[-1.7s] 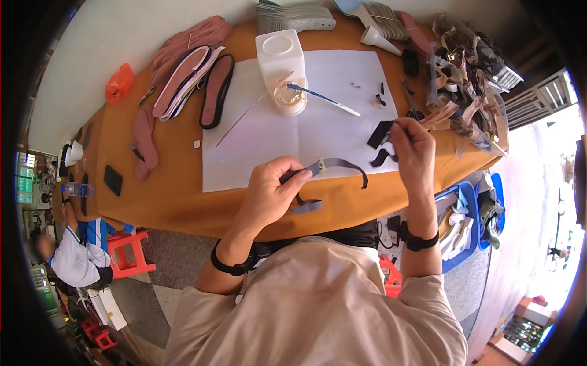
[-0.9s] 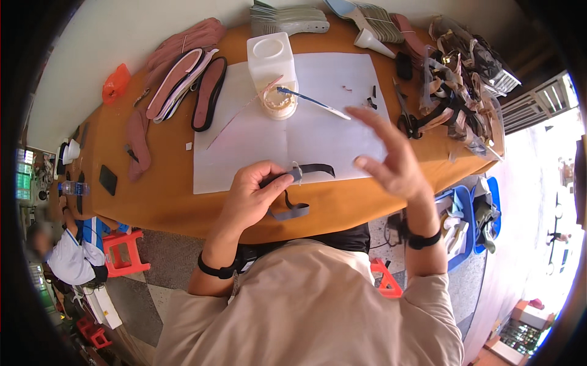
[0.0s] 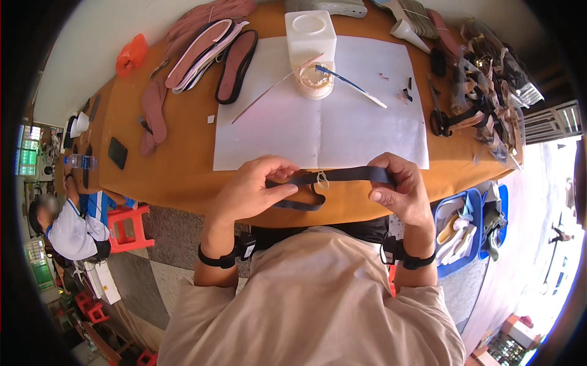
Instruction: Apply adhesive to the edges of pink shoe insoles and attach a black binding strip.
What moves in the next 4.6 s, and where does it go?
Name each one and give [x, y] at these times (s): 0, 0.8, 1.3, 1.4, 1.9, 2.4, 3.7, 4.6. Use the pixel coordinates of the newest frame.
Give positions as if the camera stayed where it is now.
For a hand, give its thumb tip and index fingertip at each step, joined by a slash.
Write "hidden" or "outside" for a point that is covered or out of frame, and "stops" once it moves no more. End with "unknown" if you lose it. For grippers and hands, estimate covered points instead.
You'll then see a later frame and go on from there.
long black binding strip: [338, 175] [336, 172] [327, 174] [322, 175] [313, 173] [322, 169] [316, 177] [320, 184]
pale rubber band: [322, 179] [286, 161] [263, 150] [282, 171] hidden hidden hidden hidden
left hand: [295, 185]/[295, 166] [302, 176]/[308, 176] [260, 149]/[266, 140] [293, 174]/[299, 158] [305, 163]/[311, 157] [318, 161]/[327, 162] [308, 171]/[317, 157] [321, 186]/[326, 174]
right hand: [366, 188]/[367, 181] [388, 170]/[379, 170] [380, 175]/[372, 177] [354, 178]/[348, 179] [323, 180]/[334, 161] [323, 183]/[332, 171] [328, 189]/[327, 191] [333, 187]/[332, 192]

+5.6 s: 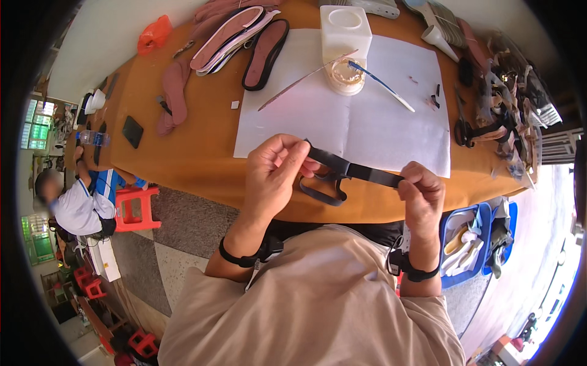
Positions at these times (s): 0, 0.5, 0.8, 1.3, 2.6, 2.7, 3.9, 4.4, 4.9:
long black binding strip: [347, 170] [364, 154] [352, 173] [343, 172] [344, 165] [347, 168] [345, 184] [352, 199] [369, 185]
left hand: [303, 144]/[307, 148] [160, 131]/[169, 130] [164, 135]/[172, 135] [189, 130]/[175, 128] [283, 165]/[278, 171] [280, 164]/[275, 171] [341, 205]/[335, 202] [314, 202]/[305, 202] [280, 181]/[273, 185]
right hand: [401, 184]/[405, 192] [503, 194]/[500, 199] [494, 194]/[489, 194] [403, 191]/[405, 186] [440, 189]/[442, 187] [444, 190]/[446, 189] [397, 211]/[404, 169] [413, 194]/[412, 194] [471, 188]/[468, 191]

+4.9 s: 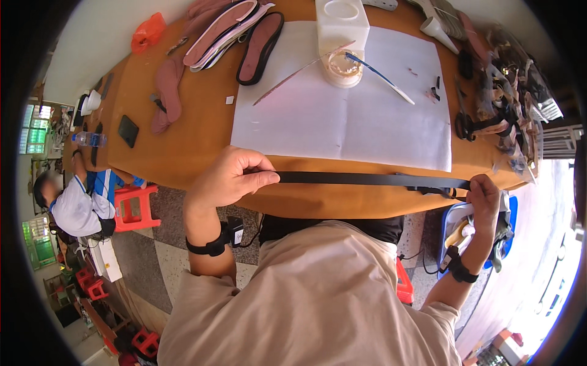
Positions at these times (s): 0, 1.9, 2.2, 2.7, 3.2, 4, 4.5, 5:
long black binding strip: [369, 179] [398, 184] [404, 192] [414, 187] [415, 170] [368, 141] stops
pink shoe insole: [303, 69] [303, 69] [302, 70] [289, 63] [330, 130] [339, 140] [340, 142] hidden
left hand: [276, 177]/[270, 181] [303, 117]/[293, 111] [296, 86]/[289, 65] [270, 78]/[263, 52] [307, 129]/[322, 90] [326, 136]/[346, 98] [326, 137]/[350, 100] [330, 138]/[353, 102]
right hand: [472, 182]/[469, 185] [396, 157]/[396, 157] [414, 167]/[412, 168] [429, 159]/[431, 154] [416, 145]/[416, 137] [372, 138]/[367, 130] [372, 139]/[368, 133] [370, 144]/[369, 137]

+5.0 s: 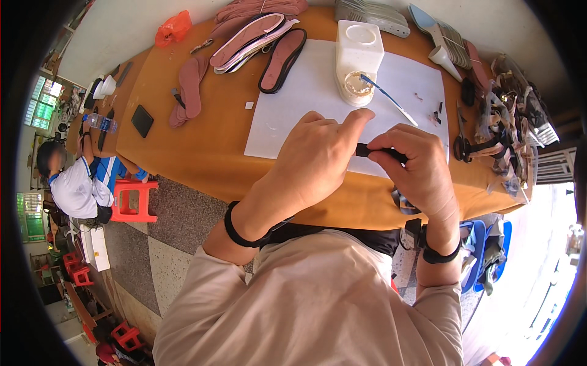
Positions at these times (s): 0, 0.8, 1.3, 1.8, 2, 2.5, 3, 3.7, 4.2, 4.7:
long black binding strip: [378, 153] [375, 147] [374, 148] [373, 148] [373, 149] [366, 147] [369, 152] [376, 150] [382, 154] [381, 155]
left hand: [343, 147]/[366, 117] [346, 143]/[366, 113] [346, 143]/[366, 113] [346, 144]/[367, 113] [346, 144]/[367, 115] [347, 144]/[369, 110] [347, 153]/[361, 132] [347, 148]/[345, 148] stops

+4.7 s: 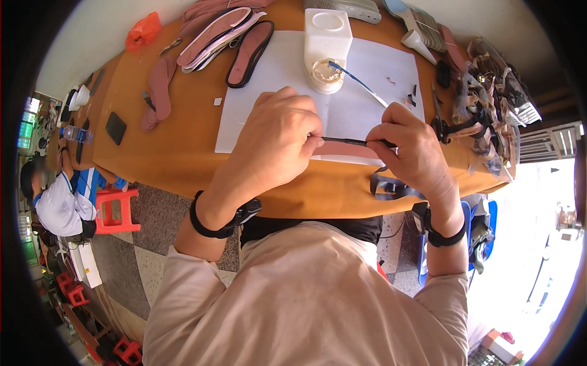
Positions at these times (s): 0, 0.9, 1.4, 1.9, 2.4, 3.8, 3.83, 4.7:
long black binding strip: [352, 141] [368, 139] [360, 140] [359, 143] [360, 131] [355, 118] [355, 118] [335, 89]
pink shoe insole: [326, 148] [315, 139] [326, 149] [323, 151] [338, 138] [308, 151] [309, 151] [314, 136]
left hand: [316, 138]/[311, 139] [340, 138]/[340, 136] [319, 140]/[319, 136] [315, 143]/[316, 137] [330, 134]/[329, 126] [322, 127]/[317, 123] [322, 126]/[318, 123] [348, 95]/[344, 92]
right hand: [377, 145]/[377, 142] [368, 138]/[371, 131] [383, 139]/[384, 136] [384, 144]/[383, 140] [373, 133]/[377, 127] [367, 127]/[373, 126] [367, 126]/[373, 125] [361, 102]/[363, 102]

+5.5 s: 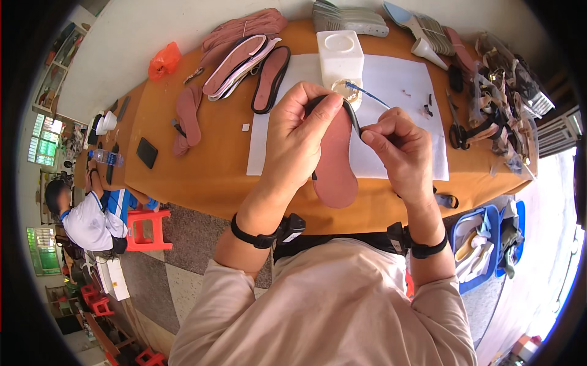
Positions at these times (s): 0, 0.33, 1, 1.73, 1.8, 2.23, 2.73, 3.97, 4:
long black binding strip: [352, 115] [354, 119] [344, 103] [347, 133] stops
pink shoe insole: [334, 152] [338, 154] [339, 158] [334, 155] [334, 155] [332, 155] [332, 152] [330, 138] [330, 138]
left hand: [337, 97]/[337, 100] [340, 98]/[341, 101] [354, 110]/[343, 95] [346, 113]/[323, 81] [345, 112]/[323, 79] [346, 114]/[319, 83] [344, 112]/[317, 82] [346, 111]/[333, 88] [345, 111]/[333, 88]
right hand: [365, 136]/[367, 135] [361, 141]/[363, 138] [354, 140]/[357, 137] [360, 142]/[361, 139] [360, 142]/[360, 139] [358, 144]/[358, 139] [353, 149]/[352, 145] [363, 146]/[362, 142] [362, 147]/[361, 142]

